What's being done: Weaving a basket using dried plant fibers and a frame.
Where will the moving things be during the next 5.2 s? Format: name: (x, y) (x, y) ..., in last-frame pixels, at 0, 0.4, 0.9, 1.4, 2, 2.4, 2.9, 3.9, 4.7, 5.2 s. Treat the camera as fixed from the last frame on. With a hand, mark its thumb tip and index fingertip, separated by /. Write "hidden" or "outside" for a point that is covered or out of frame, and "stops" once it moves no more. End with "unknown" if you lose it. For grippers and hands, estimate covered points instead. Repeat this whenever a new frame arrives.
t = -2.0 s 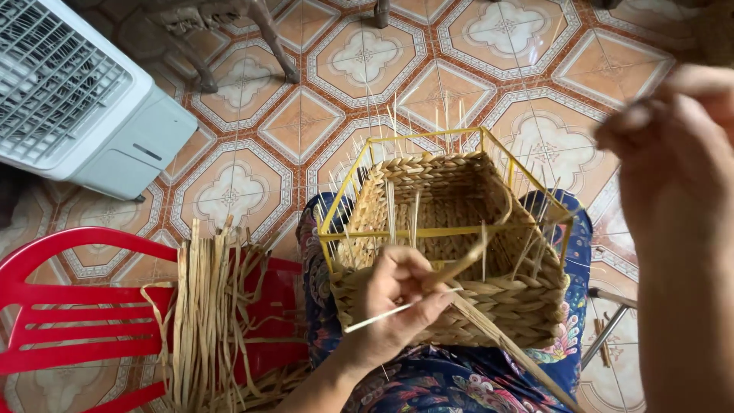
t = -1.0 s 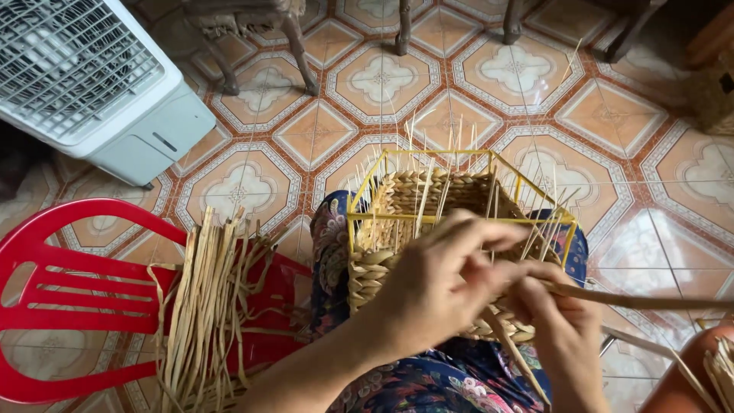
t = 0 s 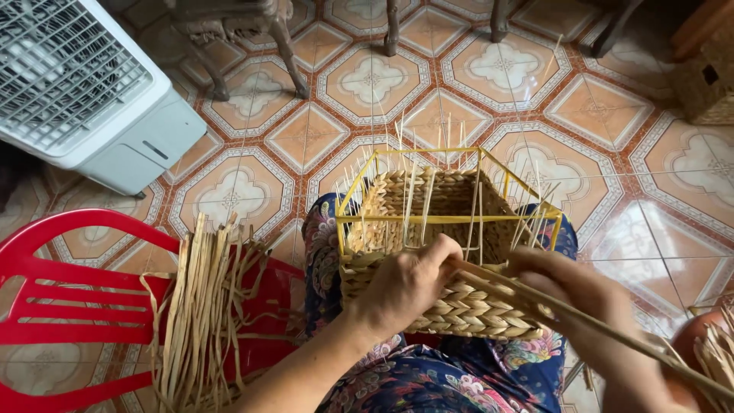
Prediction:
dried plant fiber strand: (596, 327) (571, 221) (516, 324) (563, 277) (513, 311) (536, 275) (610, 287) (624, 263) (542, 304) (620, 233)
dried plant fiber strand: (510, 298) (468, 283) (521, 275) (518, 288) (505, 245) (562, 332) (542, 310) (651, 320) (602, 270) (694, 331)
left hand: (450, 260)/(453, 262) (455, 263)/(450, 259) (467, 258)/(468, 257) (481, 280)/(482, 269) (479, 258)/(475, 257) (500, 270)/(504, 259) (478, 275)/(477, 239) (504, 263)/(498, 263) (485, 270)/(481, 251) (511, 265)/(509, 253)
right hand: (534, 283)/(518, 260) (484, 283)/(481, 271) (537, 301)/(547, 278) (537, 289)/(521, 256) (534, 284)/(513, 277) (562, 290)/(573, 275) (548, 338)/(556, 299) (518, 290)/(514, 273) (568, 336)/(574, 307) (543, 280)/(543, 258)

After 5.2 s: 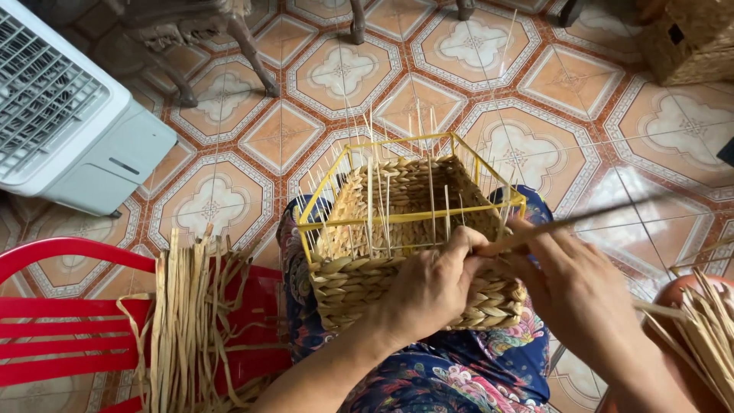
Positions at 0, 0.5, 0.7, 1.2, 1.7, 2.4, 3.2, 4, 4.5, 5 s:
dried plant fiber strand: (585, 215) (537, 287) (543, 292) (592, 252) (581, 287) (567, 329) (572, 299) (578, 180) (581, 109) (521, 196)
dried plant fiber strand: (654, 310) (549, 240) (538, 256) (544, 291) (507, 219) (503, 224) (498, 231) (580, 227) (571, 257) (600, 239)
left hand: (483, 256)/(480, 244) (488, 246)/(490, 241) (503, 248)/(505, 243) (483, 260)/(480, 227) (511, 290)/(496, 276) (510, 225)/(498, 229) (526, 246)/(521, 235) (491, 233)/(508, 220) (498, 230)/(503, 213) (496, 238)/(491, 230)
right hand: (516, 268)/(515, 245) (540, 264)/(546, 233) (550, 269)/(560, 248) (563, 317)/(568, 289) (512, 254)/(508, 234) (526, 214)/(509, 204) (549, 281)/(549, 245) (528, 233)/(533, 217) (522, 237)/(527, 210) (530, 247)/(525, 220)

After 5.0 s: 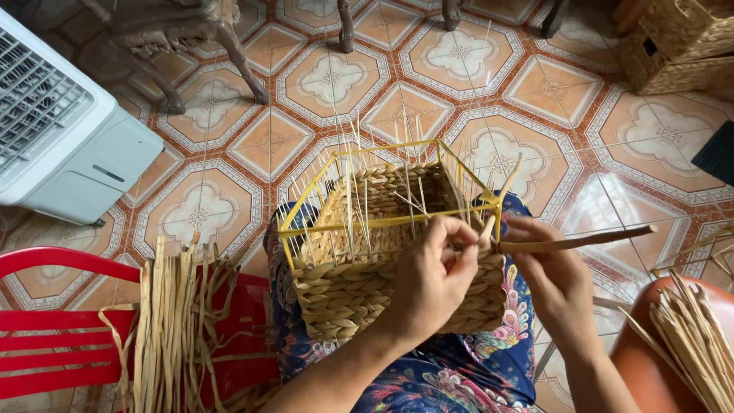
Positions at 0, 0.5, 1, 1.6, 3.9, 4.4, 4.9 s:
dried plant fiber strand: (500, 201) (481, 237) (368, 397) (450, 347) hidden hidden hidden
dried plant fiber strand: (579, 241) (537, 255) (457, 220) (458, 251) (449, 258) stops
long dried plant fiber strand: hidden hidden hidden hidden (164, 295) (159, 292) (193, 267)
left hand: (478, 242)/(474, 235) (442, 287)/(453, 269) (451, 307)/(463, 302) (487, 277)/(484, 256) (176, 318)/(168, 317) (170, 320)/(162, 320) (181, 285)/(186, 275)
right hand: (512, 249)/(507, 224) (517, 263)/(505, 243) (492, 250)/(490, 231) (493, 250)/(487, 238) unknown

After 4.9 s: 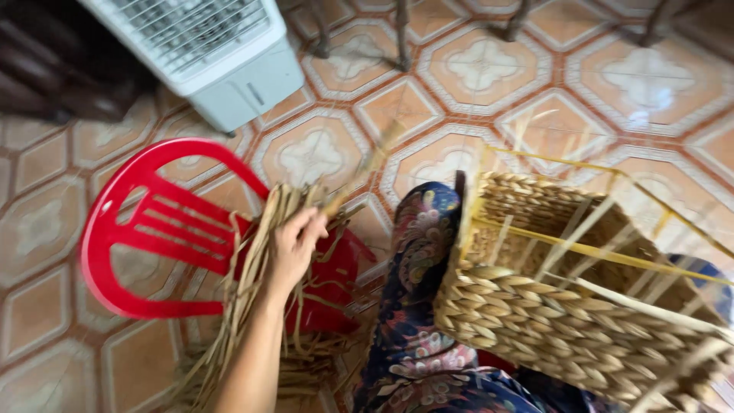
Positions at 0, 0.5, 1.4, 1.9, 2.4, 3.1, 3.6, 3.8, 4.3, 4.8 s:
woven basket with yellow wire frame: hidden (621, 269) (625, 259) (615, 263) (616, 262) (602, 265) (592, 259) (601, 261) (602, 263) (613, 264)
dried plant fiber strand: hidden (628, 376) (628, 376) (633, 389) (709, 333) outside hidden hidden hidden hidden
dried plant fiber strand: (648, 307) (648, 307) (703, 310) hidden hidden hidden hidden hidden hidden hidden
long dried plant fiber strand: (333, 206) (479, 328) (491, 285) (450, 271) (652, 299) (586, 286) (543, 277) (527, 273) (525, 221) (522, 164)
left hand: (320, 220)/(324, 212) (537, 387)/(565, 349) (716, 319)/(710, 306) (672, 312)/(686, 303) (625, 306)/(641, 298) (677, 315)/(674, 310) (626, 339)/(636, 294) (609, 335)/(647, 304) (585, 307)/(589, 289) (677, 361)/(674, 338)

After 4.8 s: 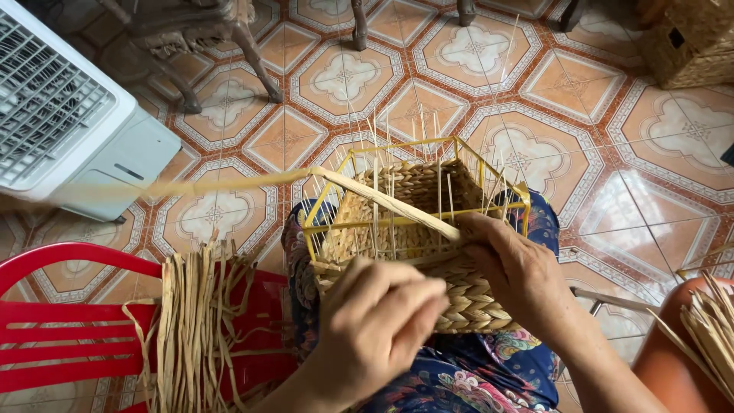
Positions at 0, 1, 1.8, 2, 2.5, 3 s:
dried plant fiber strand: hidden hidden hidden hidden (419, 206) (389, 254)
long dried plant fiber strand: (321, 174) (262, 332) (281, 336) (283, 317) (253, 390) hidden
left hand: (446, 307)/(437, 288) (465, 290)/(467, 276) (437, 310)/(410, 278) (413, 281)/(414, 267) (436, 287)/(429, 269) (442, 298)/(437, 283)
right hand: (471, 249)/(468, 222) (465, 256)/(460, 240) (466, 251)/(472, 238) (468, 271)/(466, 252) (454, 258)/(457, 243) (447, 263)/(444, 248)

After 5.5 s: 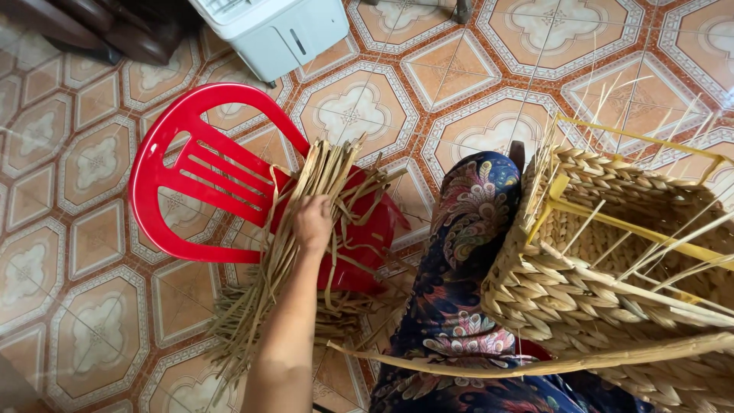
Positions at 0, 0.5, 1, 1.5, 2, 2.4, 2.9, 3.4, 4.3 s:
woven basket with yellow wire frame: hidden hidden hidden (705, 294) (715, 295) (713, 291) (710, 292) (692, 289) (688, 292)
long dried plant fiber strand: (539, 368) (539, 368) (539, 368) (539, 368) (578, 357) (611, 347) (538, 383) (527, 330) (510, 246)
long dried plant fiber strand: hidden (305, 182) (312, 173) (446, 308) (521, 297) (501, 296) (475, 269) (457, 312) (419, 355)
left hand: (327, 202)/(324, 199) (304, 207)/(288, 201) (309, 188)/(303, 176) (524, 359)/(545, 341) (720, 383)/outside (729, 346)/outside (729, 344)/(719, 324) (635, 326)/(678, 306) (612, 330)/(627, 314)

